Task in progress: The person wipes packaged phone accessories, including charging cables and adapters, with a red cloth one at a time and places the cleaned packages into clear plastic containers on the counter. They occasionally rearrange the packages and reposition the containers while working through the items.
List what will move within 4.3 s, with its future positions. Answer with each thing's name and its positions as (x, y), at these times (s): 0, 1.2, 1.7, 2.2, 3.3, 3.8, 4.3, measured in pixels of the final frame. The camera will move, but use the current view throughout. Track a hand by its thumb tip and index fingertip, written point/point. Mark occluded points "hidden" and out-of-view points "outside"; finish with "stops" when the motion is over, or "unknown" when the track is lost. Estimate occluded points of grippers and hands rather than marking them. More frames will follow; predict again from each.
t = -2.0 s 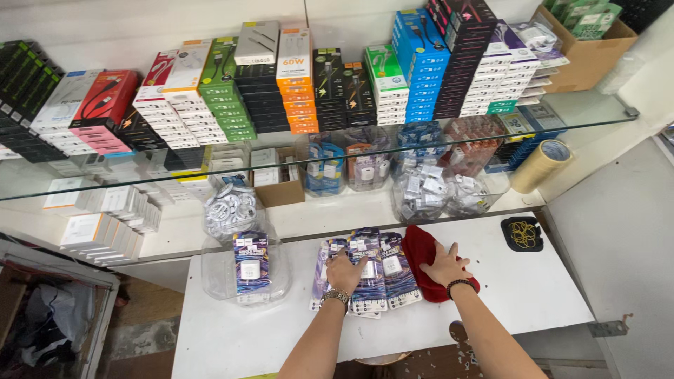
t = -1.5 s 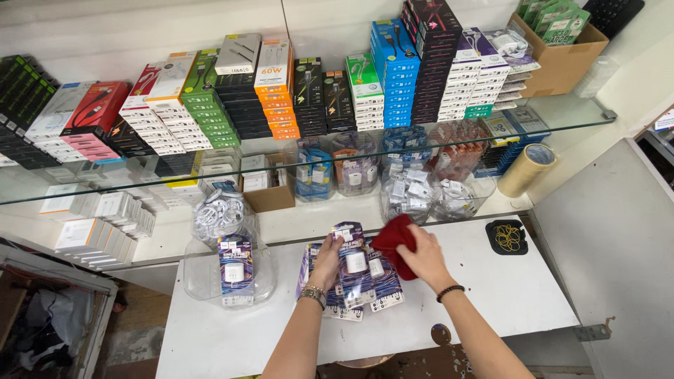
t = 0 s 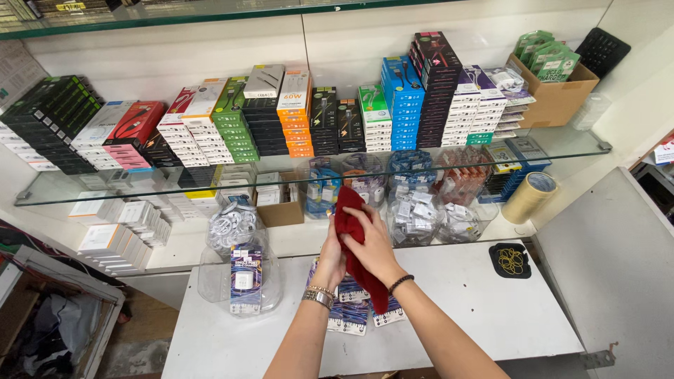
red cloth: (358, 242) (382, 279) (418, 297) (418, 297) (423, 276) (375, 245) (371, 268)
dark purple charger package: (336, 226) (346, 233) (317, 237) (236, 272) (244, 259) stops
dark purple charger package: (323, 282) (323, 282) (323, 282) (323, 282) (317, 278) (352, 252) (351, 250)
left hand: (331, 218)/(353, 218) (331, 214)/(325, 215) (313, 217)/(312, 215) (221, 237)/(225, 239) (312, 267)/(308, 268) (344, 242)/(355, 242) (335, 222)/(331, 222)
right hand: (348, 236)/(351, 211) (370, 251)/(366, 248) (376, 235)/(386, 220) (252, 260)/(251, 250) (430, 278)/(438, 260) (379, 217)/(389, 212) (367, 224)/(352, 224)

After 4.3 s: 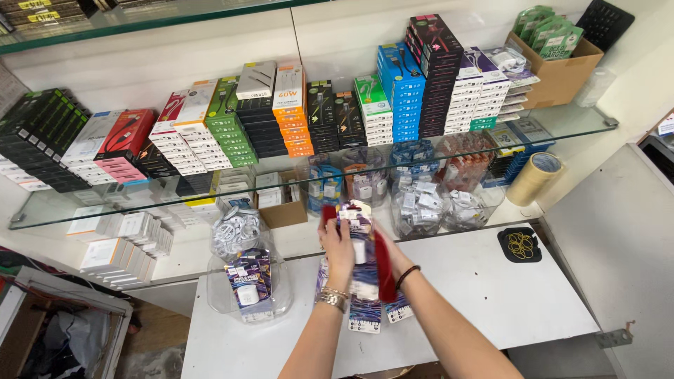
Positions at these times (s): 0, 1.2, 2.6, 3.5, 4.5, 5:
red cloth: (383, 265) (360, 237) (436, 278) (436, 278) (445, 284) (405, 250)
dark purple charger package: (359, 247) (325, 219) (283, 214) (242, 269) (233, 254) (233, 254)
dark purple charger package: (355, 274) (355, 274) (355, 274) (355, 274) (393, 264) (375, 248)
left hand: (340, 219)/(336, 219) (318, 220)/(321, 213) (280, 263)/(276, 243) (266, 248)/(263, 244) (380, 252)/(389, 252) (361, 240)/(378, 239)
right hand: (373, 218)/(358, 219) (369, 266)/(360, 243) (309, 193)/(310, 183) (289, 220)/(289, 210) (411, 267)/(412, 257) (401, 265)/(402, 242)

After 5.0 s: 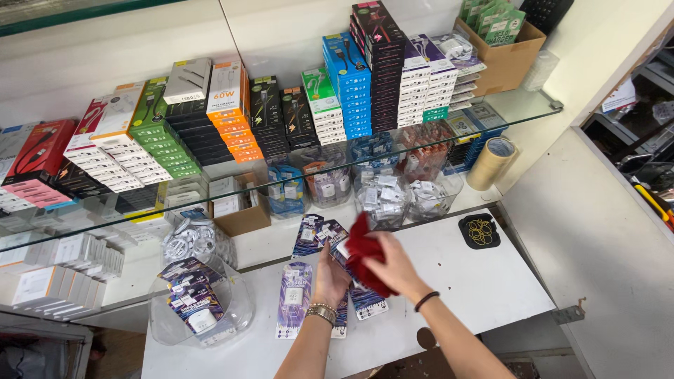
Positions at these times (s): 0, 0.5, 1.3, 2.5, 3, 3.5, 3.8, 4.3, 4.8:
red cloth: (364, 253) (365, 241) (365, 253) (399, 296) (395, 277) stops
dark purple charger package: (340, 248) (355, 268) (333, 231) (293, 253) (183, 246) (157, 250) (160, 247) (174, 283) (173, 270)
left hand: (327, 240)/(346, 236) (359, 249)/(360, 244) (336, 220)/(324, 216) (317, 243)/(291, 223) (216, 280)/(204, 263) (234, 290)/(217, 267) (234, 287)/(218, 267) (218, 295)/(208, 280) (291, 260)/(288, 255)
right hand: (369, 262)/(369, 239) (384, 246)/(381, 223) (366, 218)/(351, 222) (361, 238)/(373, 229) (239, 214)/(241, 204) (220, 219)/(226, 211) (228, 215)/(235, 209) (224, 265)/(223, 263) (314, 223)/(319, 212)

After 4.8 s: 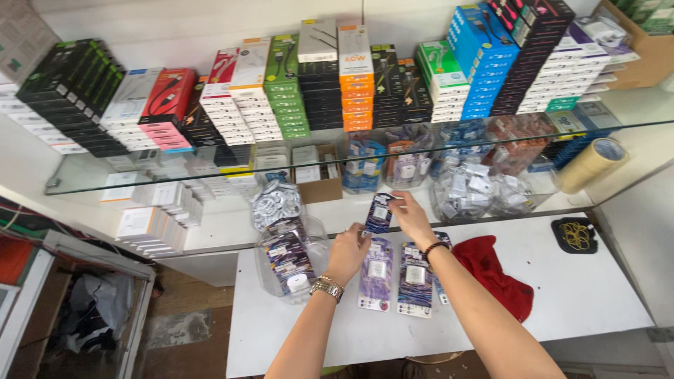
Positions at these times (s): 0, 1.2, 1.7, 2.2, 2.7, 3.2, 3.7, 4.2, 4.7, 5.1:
red cloth: (495, 274) (437, 233) (422, 240) (431, 260) (410, 207) (404, 212) (433, 190) (460, 258) (481, 265) (481, 265)
lavender charger package: (376, 274) (395, 224) (399, 216) (405, 205) (376, 191) (367, 191) (410, 210) (407, 213) (378, 222) (305, 205)
left hand: (368, 239)/(363, 233) (413, 239)/(388, 217) (406, 218)/(374, 195) (407, 204)/(390, 186) (394, 201)/(392, 190) (378, 200)/(381, 190) (423, 221)/(420, 209) (404, 220)/(405, 208) (378, 223)/(374, 207) (273, 222)/(280, 213)
right hand: (390, 205)/(394, 195) (435, 227)/(434, 212) (416, 205)/(400, 210) (415, 235)/(407, 226) (407, 240)/(417, 210) (426, 229)/(428, 199) (428, 191)/(430, 167) (441, 263)/(450, 248) (367, 177)/(359, 168) (323, 177)/(321, 172)

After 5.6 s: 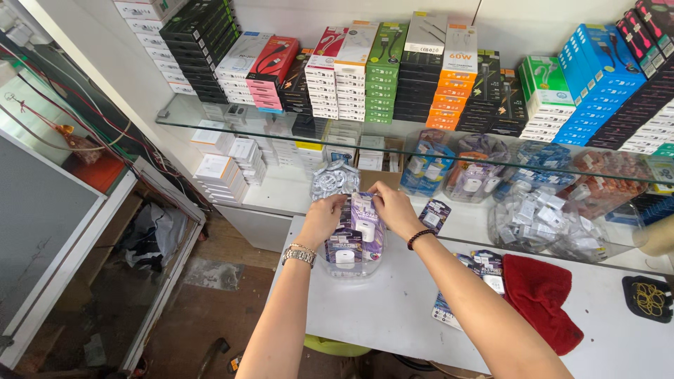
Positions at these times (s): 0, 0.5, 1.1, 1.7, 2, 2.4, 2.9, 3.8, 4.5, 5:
red cloth: (540, 299) (540, 299) (540, 299) (540, 299) (540, 299) (540, 299) (540, 299) (520, 274) (506, 243) (498, 273)
lavender charger package: (365, 225) (369, 210) (374, 211) (380, 207) (451, 215) (529, 272) (557, 312) (590, 317) stops
dark purple charger package: (448, 300) (448, 300) (448, 300) (448, 300) (448, 300) (448, 300) (448, 300) (473, 266) (464, 248) (441, 263)
left hand: (339, 203)/(345, 198) (341, 228)/(343, 210) (341, 216)/(351, 209) (354, 202)/(354, 195) (410, 210)/(399, 194) (472, 259)/(468, 251) (488, 278)/(489, 272) (462, 290)/(440, 257) (452, 230)/(453, 222) (413, 245)/(426, 243)
right hand: (374, 197)/(373, 192) (382, 181)/(381, 177) (390, 191)/(391, 187) (392, 197)/(394, 193) (489, 216)/(485, 213) (551, 292)/(545, 287) (577, 342)/(564, 334) (507, 267)/(505, 255) (473, 246)/(482, 224) (484, 273)/(484, 252)

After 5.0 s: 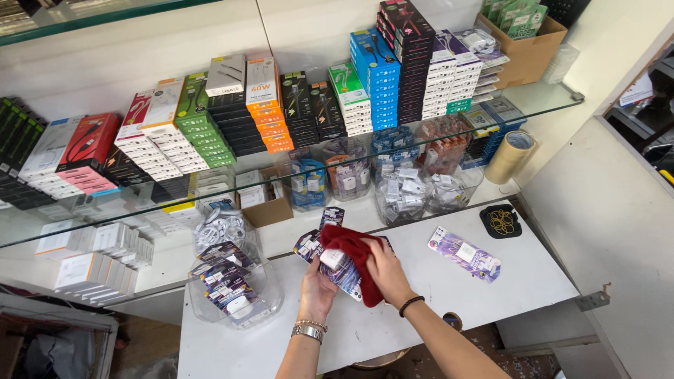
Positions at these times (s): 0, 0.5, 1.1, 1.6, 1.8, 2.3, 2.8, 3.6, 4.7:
red cloth: (356, 256) (371, 261) (340, 288) (337, 299) (337, 299) (337, 299) (337, 299) (344, 297) (335, 252)
dark purple charger package: (331, 263) (344, 259) (282, 248) (253, 235) (224, 250) (229, 269) (239, 270) stops
dark purple charger package: (381, 274) (381, 274) (381, 274) (381, 274) (381, 274) (381, 274) (385, 270) (286, 261) (315, 259)
left hand: (316, 255)/(329, 248) (331, 242)/(335, 242) (258, 238)/(261, 240) (243, 244)/(238, 237) (235, 261)/(233, 255) (241, 252)/(239, 249) (348, 257)/(350, 255) (266, 245)/(282, 244) (300, 229)/(298, 235)
right hand: (370, 255)/(364, 237) (362, 219)/(346, 220) (335, 264)/(335, 266) (275, 218)/(282, 211) (250, 228)/(258, 220) (261, 254)/(258, 225) (387, 277)/(391, 256) (345, 323)/(328, 303) (330, 232)/(328, 228)

